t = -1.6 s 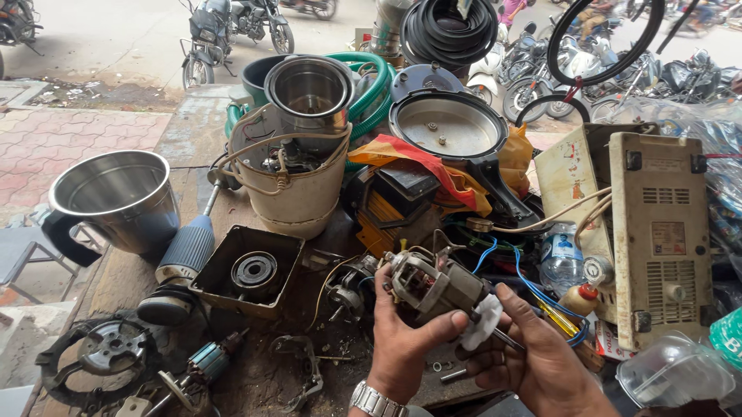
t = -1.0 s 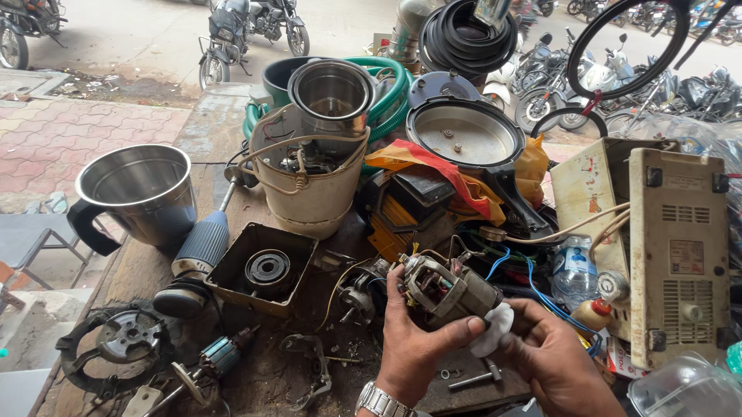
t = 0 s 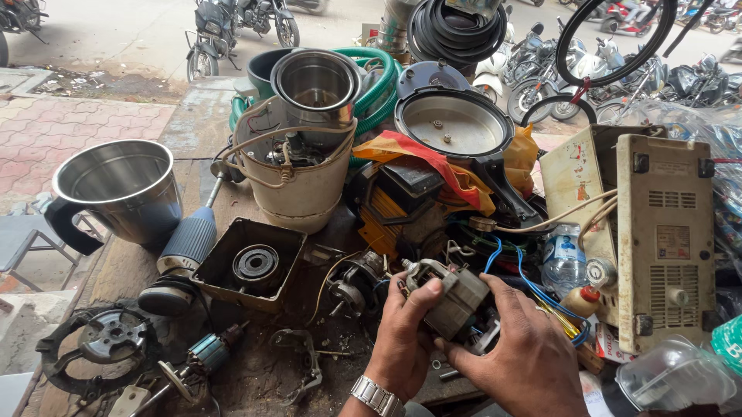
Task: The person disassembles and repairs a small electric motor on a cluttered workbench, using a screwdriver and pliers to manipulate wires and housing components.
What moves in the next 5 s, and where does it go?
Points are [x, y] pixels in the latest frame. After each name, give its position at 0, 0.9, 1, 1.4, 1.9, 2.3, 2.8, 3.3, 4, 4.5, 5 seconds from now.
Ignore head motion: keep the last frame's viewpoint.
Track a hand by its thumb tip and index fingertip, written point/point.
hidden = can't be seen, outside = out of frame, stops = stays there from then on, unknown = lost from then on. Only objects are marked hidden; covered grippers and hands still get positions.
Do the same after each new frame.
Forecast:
small electric motor with white fan: [452, 301] [446, 296] [444, 293] [435, 293] [441, 295] [443, 295] [421, 280] [422, 278] [430, 286] [443, 295] [450, 297]
left hand: [429, 283]/[429, 274] [470, 321]/[423, 259] [464, 326]/[422, 257] [447, 322]/[414, 249] [447, 329]/[417, 247] [449, 331]/[420, 249] [432, 301]/[402, 252] [424, 294]/[412, 252] [403, 277]/[434, 269] [388, 263]/[451, 267] [398, 267]/[448, 275]
right hand: [444, 343]/[486, 270] [439, 350]/[487, 276] [448, 357]/[494, 292] [480, 337]/[460, 322] [456, 347]/[472, 319] [496, 341]/[460, 345] [448, 346]/[479, 295] [442, 338]/[484, 287] [440, 349]/[514, 267] [464, 335]/[489, 269] [469, 339]/[498, 275]

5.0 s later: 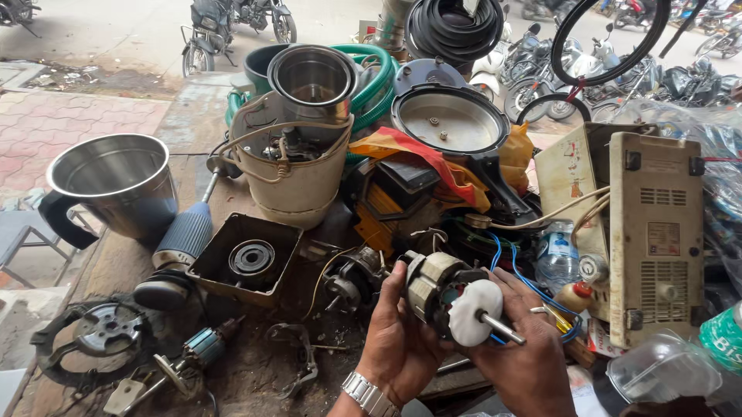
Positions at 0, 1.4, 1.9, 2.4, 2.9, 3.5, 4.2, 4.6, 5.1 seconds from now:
small electric motor with white fan: [446, 292] [432, 281] [432, 280] [426, 280] [438, 292] [442, 297] [426, 291] [428, 292] [419, 302]
left hand: [395, 262]/[444, 270] [443, 306]/[419, 255] [440, 298]/[424, 256] [431, 293]/[419, 260] [421, 281]/[419, 260] [466, 320]/[429, 261] [439, 311]/[411, 251] [438, 314]/[409, 249] [427, 320]/[410, 262]
right hand: [464, 334]/[493, 271] [476, 322]/[465, 313] [467, 316]/[482, 297] [443, 325]/[480, 290] [437, 345]/[502, 267] [433, 346]/[485, 280] [445, 343]/[444, 330] [442, 348]/[442, 333] [488, 324]/[504, 308]

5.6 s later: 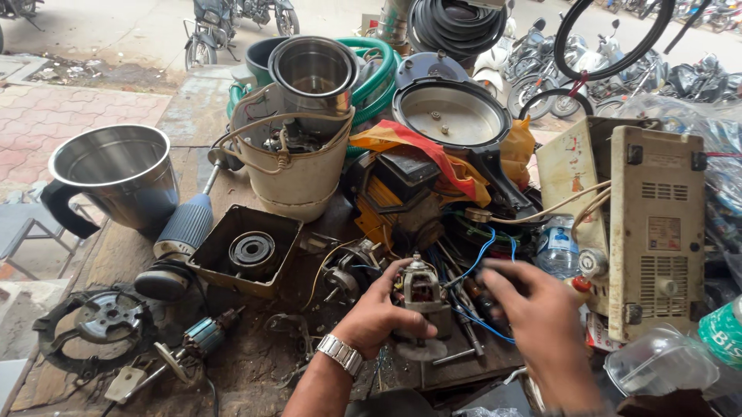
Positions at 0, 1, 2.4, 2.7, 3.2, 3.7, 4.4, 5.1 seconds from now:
small electric motor with white fan: [422, 301] [427, 307] [456, 329] [456, 329] [457, 330] [458, 332] [442, 323] [425, 302]
screwdriver with black and orange handle: [480, 297] [480, 297] [591, 214] [584, 215] [585, 216] [545, 193] [578, 196] [487, 300]
left hand: [427, 327]/[418, 260] [433, 342]/[432, 270] [452, 379]/[465, 287] [449, 380]/[465, 288] [448, 383]/[467, 288] [451, 386]/[471, 290] [440, 373]/[451, 282] [433, 344]/[426, 266]
right hand: [488, 277]/[486, 266] [495, 292]/[503, 287] [593, 177]/[689, 132] [592, 183]/[675, 143] [595, 181]/[678, 136] [576, 128]/[587, 113] [593, 157]/[613, 140] [504, 340]/[505, 307]

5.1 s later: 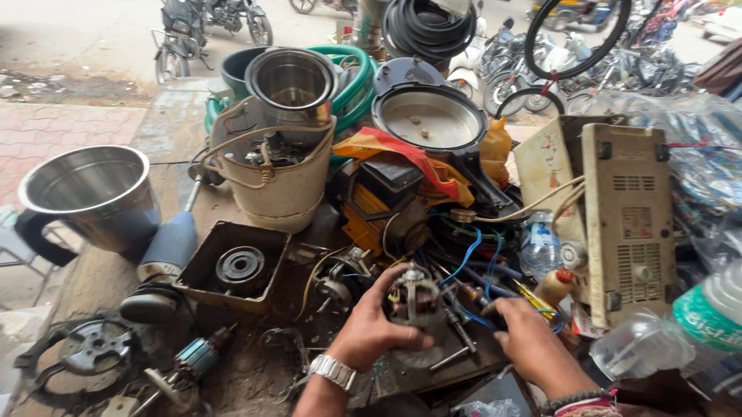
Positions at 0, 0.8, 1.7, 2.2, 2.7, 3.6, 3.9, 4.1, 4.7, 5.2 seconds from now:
small electric motor with white fan: [414, 303] [425, 289] [416, 287] [394, 279] [416, 300] [426, 315] [438, 317] [442, 321] stops
blue-handled pliers: [482, 281] [482, 281] [482, 281] [482, 281] [482, 277] [495, 289] [485, 305] [490, 306] [486, 307] [472, 307]
left hand: [425, 344]/[413, 267] [390, 265]/[416, 266] [419, 280]/[408, 264] [402, 283]/[390, 252] [435, 330]/[417, 265] [440, 358]/[427, 276] [449, 363]/[436, 279] [451, 366]/[437, 281] [455, 365]/[436, 283] [465, 372]/[434, 281]
right hand: [492, 334]/[490, 302] [409, 324]/[455, 251] [406, 328]/[448, 255] [491, 308]/[497, 290] [480, 291]/[488, 272] [513, 337]/[506, 319] [526, 360]/[503, 315] [535, 359]/[515, 320] [522, 365]/[515, 343] [508, 357]/[498, 340]

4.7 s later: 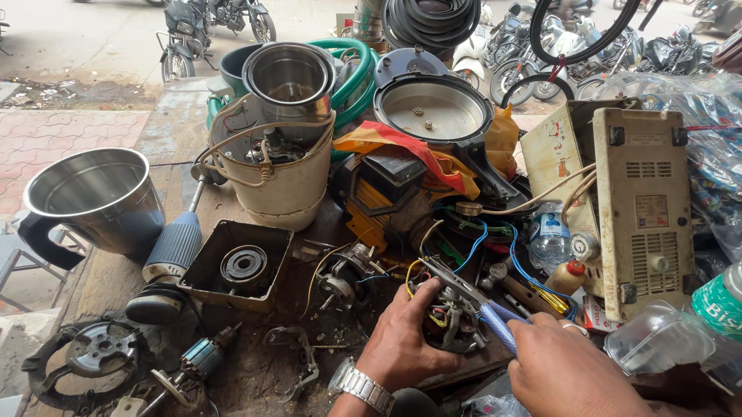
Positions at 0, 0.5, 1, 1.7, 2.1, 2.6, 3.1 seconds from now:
small electric motor with white fan: [449, 322] [443, 322] [437, 320] [410, 298] [427, 321] [431, 316] [433, 316]
blue-handled pliers: [485, 306] [471, 306] [460, 305] [534, 290] [486, 283] hidden hidden
left hand: [458, 364]/[438, 280] [468, 371]/[436, 278] [452, 349]/[428, 287] [434, 314]/[409, 262] [450, 319]/[420, 281] [454, 320]/[432, 280] [457, 326]/[430, 282]
right hand: [528, 363]/[521, 339] [513, 354]/[503, 337] [508, 358]/[495, 323] [537, 327]/[548, 311] [494, 287]/[505, 280] [424, 271]/[425, 280] [424, 269]/[423, 254]

